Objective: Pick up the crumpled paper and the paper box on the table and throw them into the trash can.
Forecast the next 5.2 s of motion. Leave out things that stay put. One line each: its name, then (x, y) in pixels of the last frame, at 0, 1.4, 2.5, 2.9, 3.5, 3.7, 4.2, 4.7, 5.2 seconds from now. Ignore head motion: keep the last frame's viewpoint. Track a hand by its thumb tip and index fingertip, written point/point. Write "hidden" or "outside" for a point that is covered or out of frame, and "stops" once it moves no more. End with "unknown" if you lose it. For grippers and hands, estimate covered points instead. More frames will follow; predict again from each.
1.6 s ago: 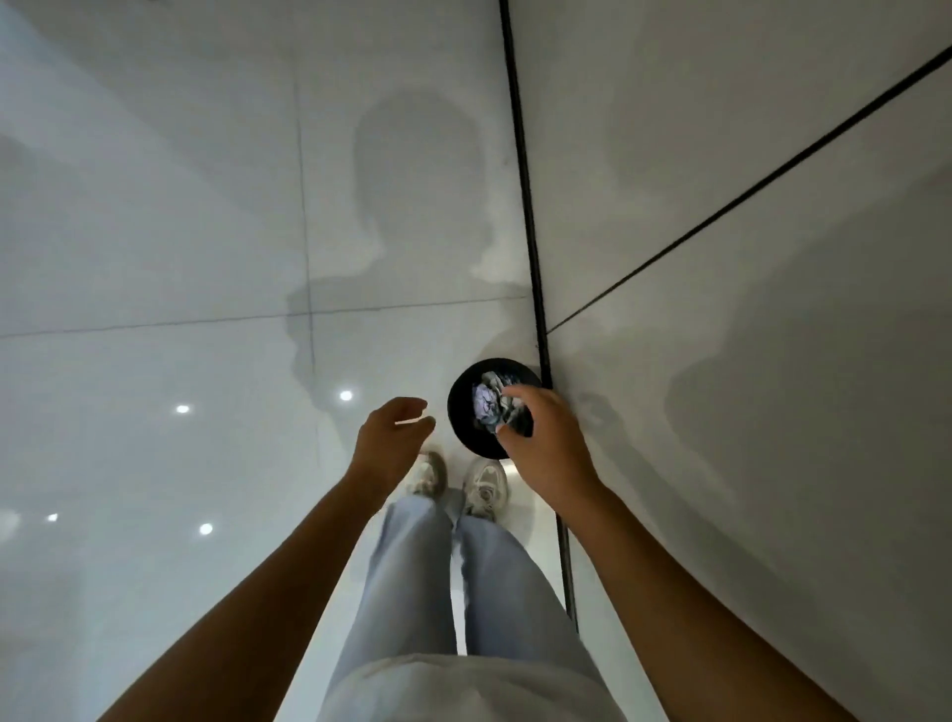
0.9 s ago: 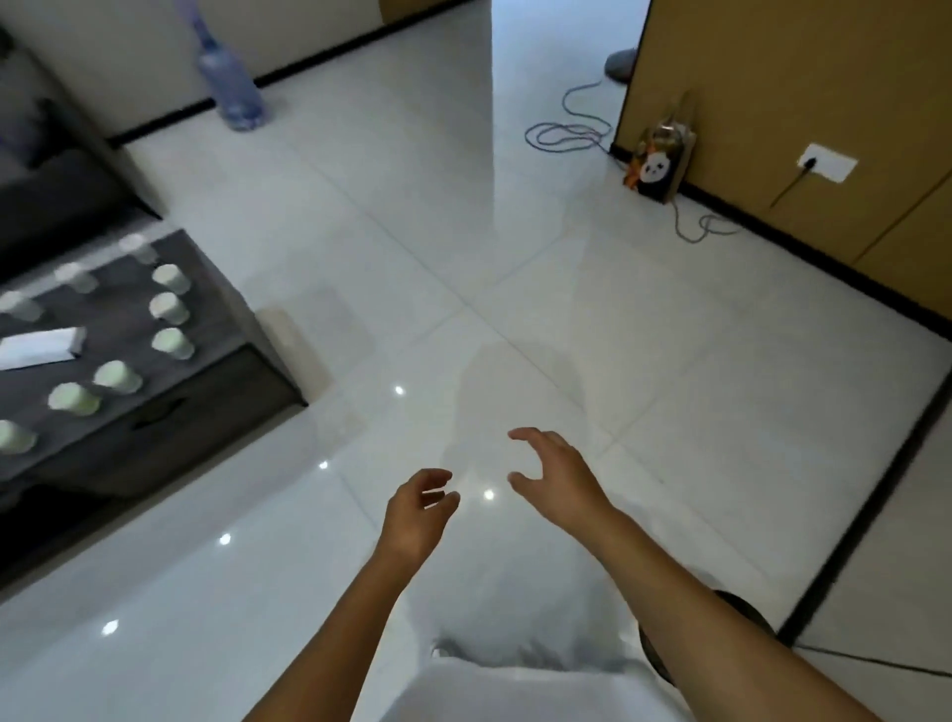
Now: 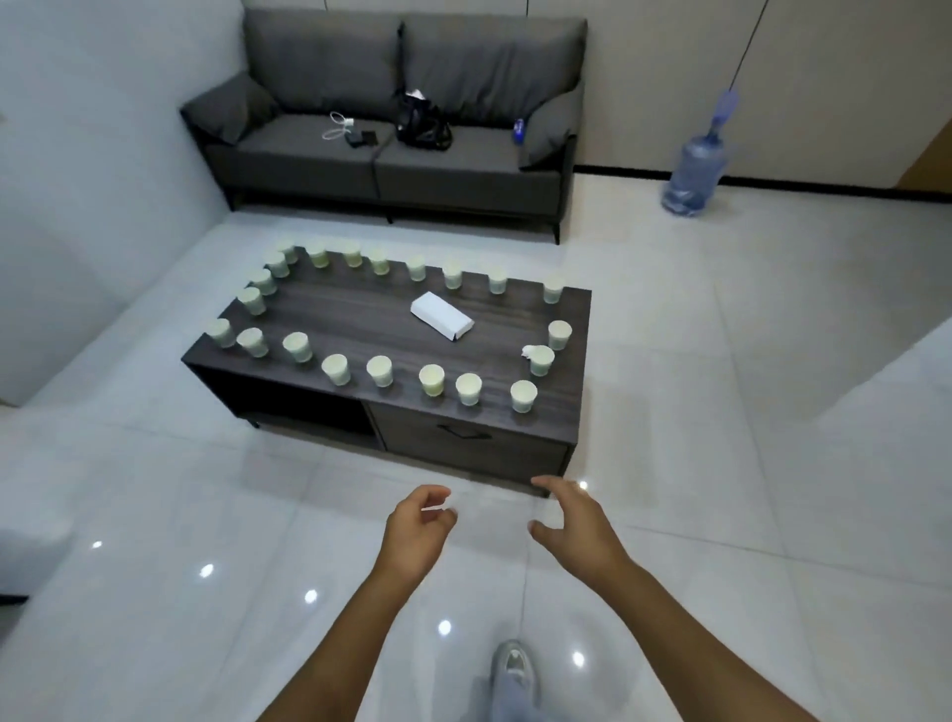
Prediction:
crumpled white paper: (528, 351) (512, 269) (461, 290) (429, 289) (401, 299) (404, 295) (467, 277) (541, 443) outside
white paper box: (442, 314) (442, 314) (442, 314) (442, 314) (435, 314) (443, 311) (503, 303) (580, 498) outside
left hand: (450, 508)/(451, 490) (452, 295)/(454, 288) (459, 317)/(457, 314) (432, 321)/(433, 314) (404, 329)/(403, 324) (407, 324)/(407, 318) (476, 309)/(479, 301) (547, 478)/(559, 472) outside
right hand: (529, 519)/(531, 475) (506, 298)/(510, 291) (461, 326)/(460, 315) (439, 316)/(444, 302) (439, 335)/(448, 311) (441, 331)/(456, 310) (487, 322)/(518, 310) (535, 517)/(598, 527) outside

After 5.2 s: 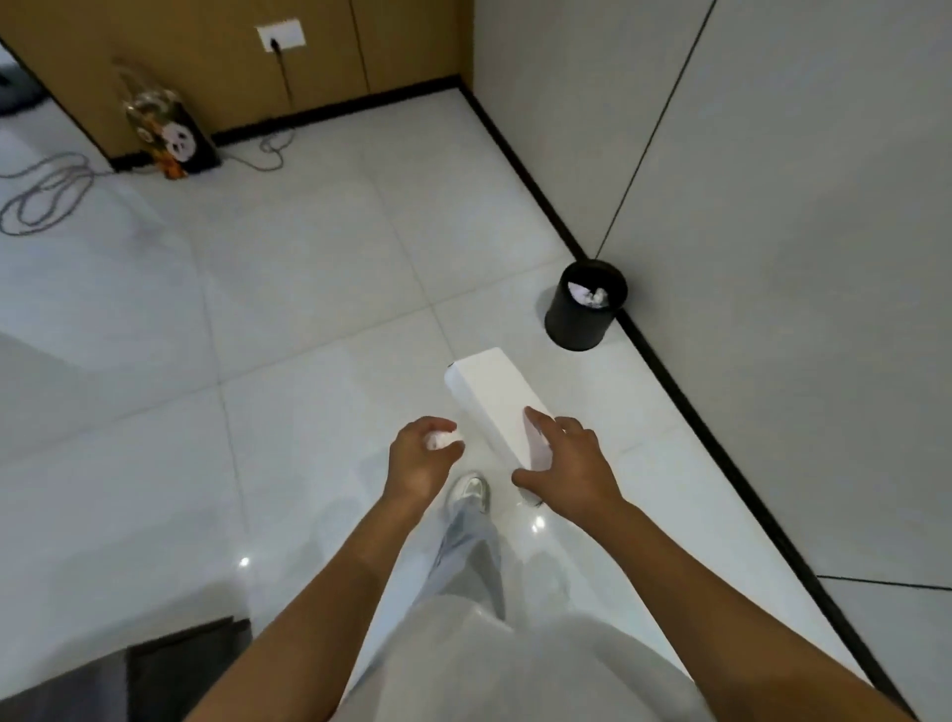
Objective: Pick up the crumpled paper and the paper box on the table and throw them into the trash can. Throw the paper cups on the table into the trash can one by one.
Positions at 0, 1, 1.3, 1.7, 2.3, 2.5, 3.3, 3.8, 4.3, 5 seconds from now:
crumpled white paper: (440, 439) (616, 223) (615, 235) (613, 252) hidden hidden hidden hidden hidden hidden
white paper box: (501, 412) (659, 214) (654, 226) (649, 257) (599, 287) stops
left hand: (461, 443)/(456, 427) (626, 224)/(616, 219) (622, 234)/(615, 231) (619, 254)/(605, 249) (567, 275)/(562, 274) (561, 276)/(556, 273) (555, 209)/(545, 209) (525, 325)/(508, 324) outside outside
right hand: (512, 468)/(530, 403) (664, 221)/(682, 205) (658, 229)/(672, 218) (648, 260)/(661, 247) (600, 286)/(611, 278) (593, 290)/(604, 278) (583, 206)/(573, 187) (531, 296)/(489, 281) (487, 692)/(414, 700) outside

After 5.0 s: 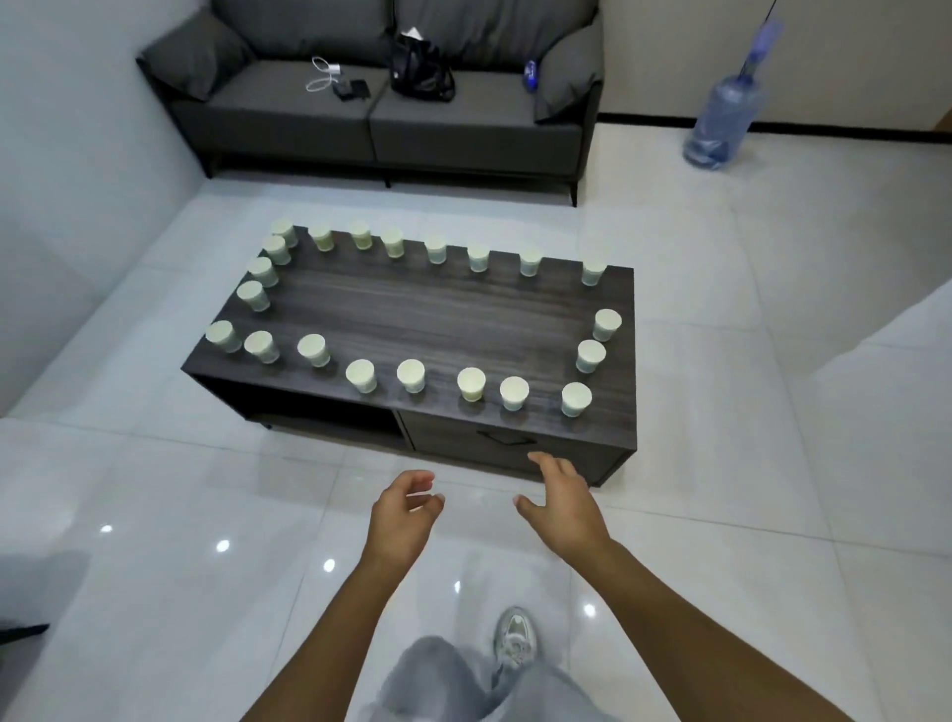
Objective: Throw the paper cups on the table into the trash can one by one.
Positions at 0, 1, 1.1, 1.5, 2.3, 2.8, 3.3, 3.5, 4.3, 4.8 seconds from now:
green paper cup: (472, 384) (472, 384) (472, 384) (473, 384) (477, 371) (543, 395) outside outside hidden hidden
blue paper cup: (513, 393) (513, 393) (513, 393) (510, 395) (529, 381) (582, 449) outside outside hidden hidden
left hand: (437, 496)/(435, 477) (456, 345)/(455, 340) (463, 353)/(462, 343) (482, 390)/(488, 365) (477, 371)/(487, 357) (533, 395)/(559, 385) outside outside unknown
right hand: (517, 492)/(531, 450) (505, 369)/(521, 350) (502, 374)/(517, 353) (502, 397)/(508, 373) (518, 382)/(531, 361) (565, 441)/(606, 432) outside outside unknown

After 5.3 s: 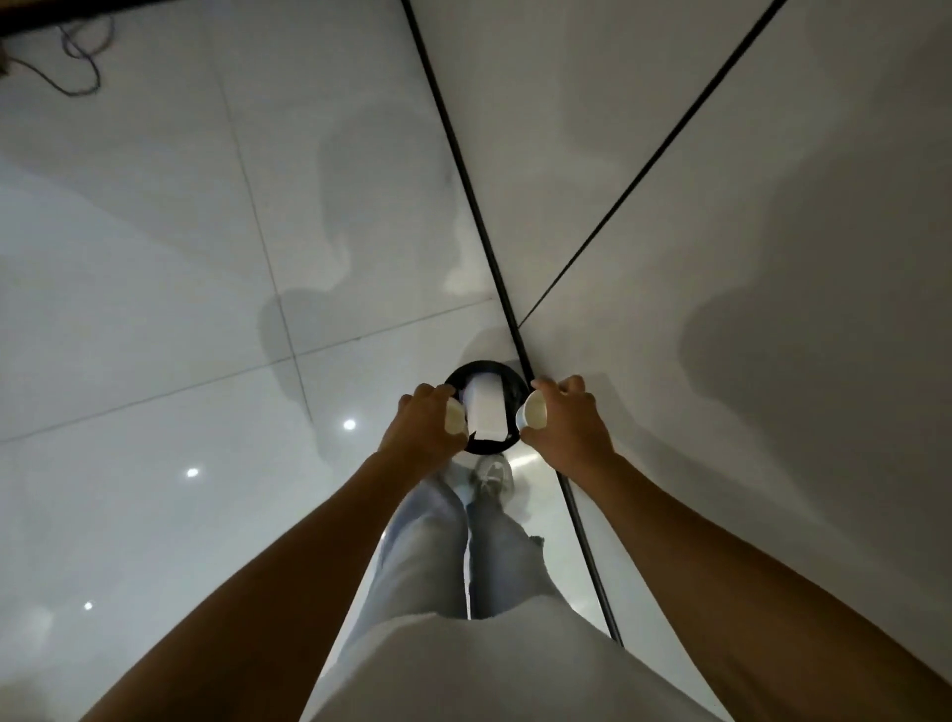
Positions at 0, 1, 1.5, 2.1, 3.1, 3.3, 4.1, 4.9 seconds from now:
green paper cup: (454, 417) (479, 386) (470, 386) stops
blue paper cup: (531, 412) (497, 385) stops
left hand: (466, 435)/(450, 386) (482, 391)/(480, 367) (466, 388)/(461, 363) (365, 459)/(341, 431) outside outside outside outside
right hand: (521, 429)/(535, 377) (488, 389)/(497, 363) (488, 387)/(497, 355) (380, 433)/(359, 390) outside outside outside outside

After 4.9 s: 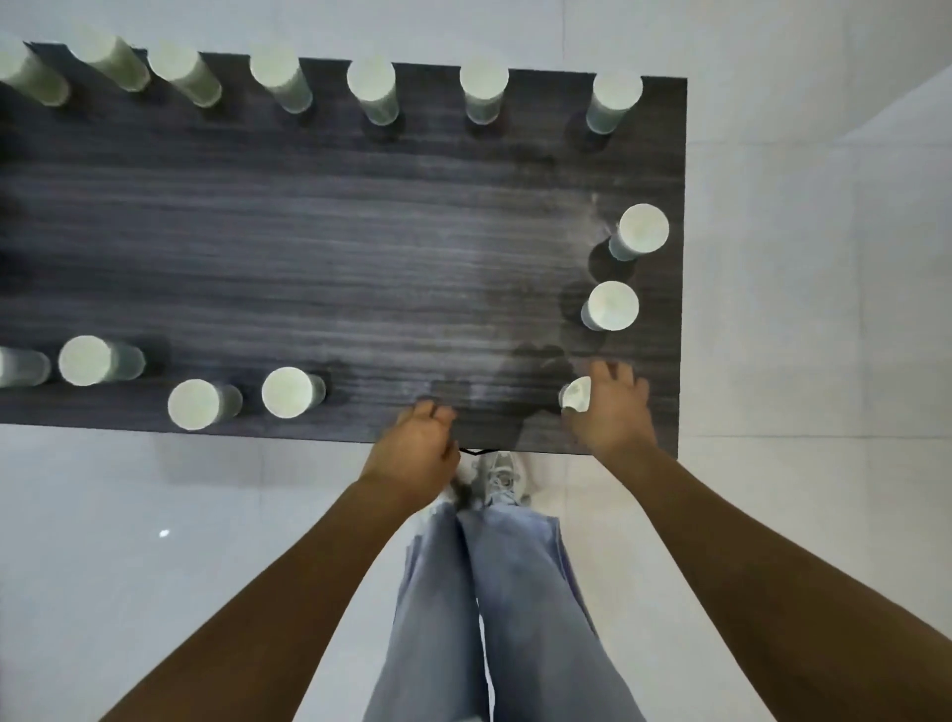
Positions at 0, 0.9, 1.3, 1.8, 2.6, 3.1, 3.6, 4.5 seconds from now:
blue paper cup: (577, 396) (474, 393) (446, 420) (520, 488) outside outside outside outside
paper cup: (292, 392) (299, 385) (307, 395) (376, 419) outside outside outside outside
left hand: (452, 434)/(450, 410) (322, 400)/(299, 360) (316, 412)/(300, 367) (370, 452)/(378, 387) outside outside outside outside
right hand: (564, 411)/(586, 365) (456, 408)/(462, 362) (420, 432)/(443, 381) (484, 510)/(538, 465) outside outside outside outside

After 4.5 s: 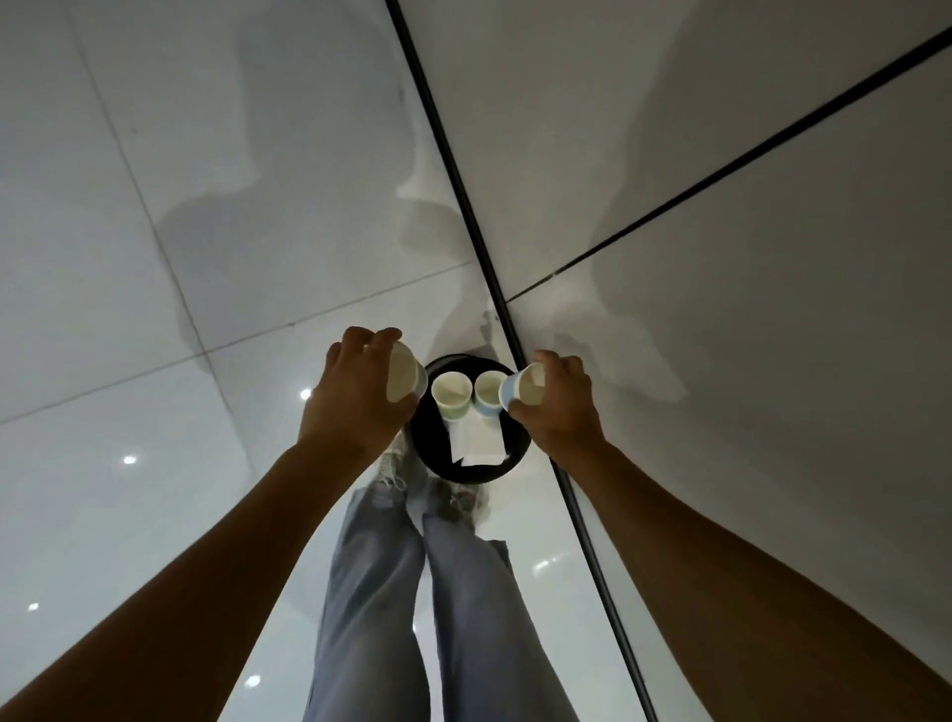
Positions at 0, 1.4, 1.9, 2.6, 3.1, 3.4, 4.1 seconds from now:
blue paper cup: (522, 387) hidden (492, 398) hidden hidden hidden hidden
paper cup: (405, 374) (504, 377) (497, 388) (497, 388) hidden hidden hidden
left hand: (416, 396)/(394, 328) (504, 394)/(509, 354) (464, 401)/(459, 358) outside unknown
right hand: (514, 402)/(535, 353) (515, 410)/(533, 365) (499, 426)/(513, 374) outside unknown

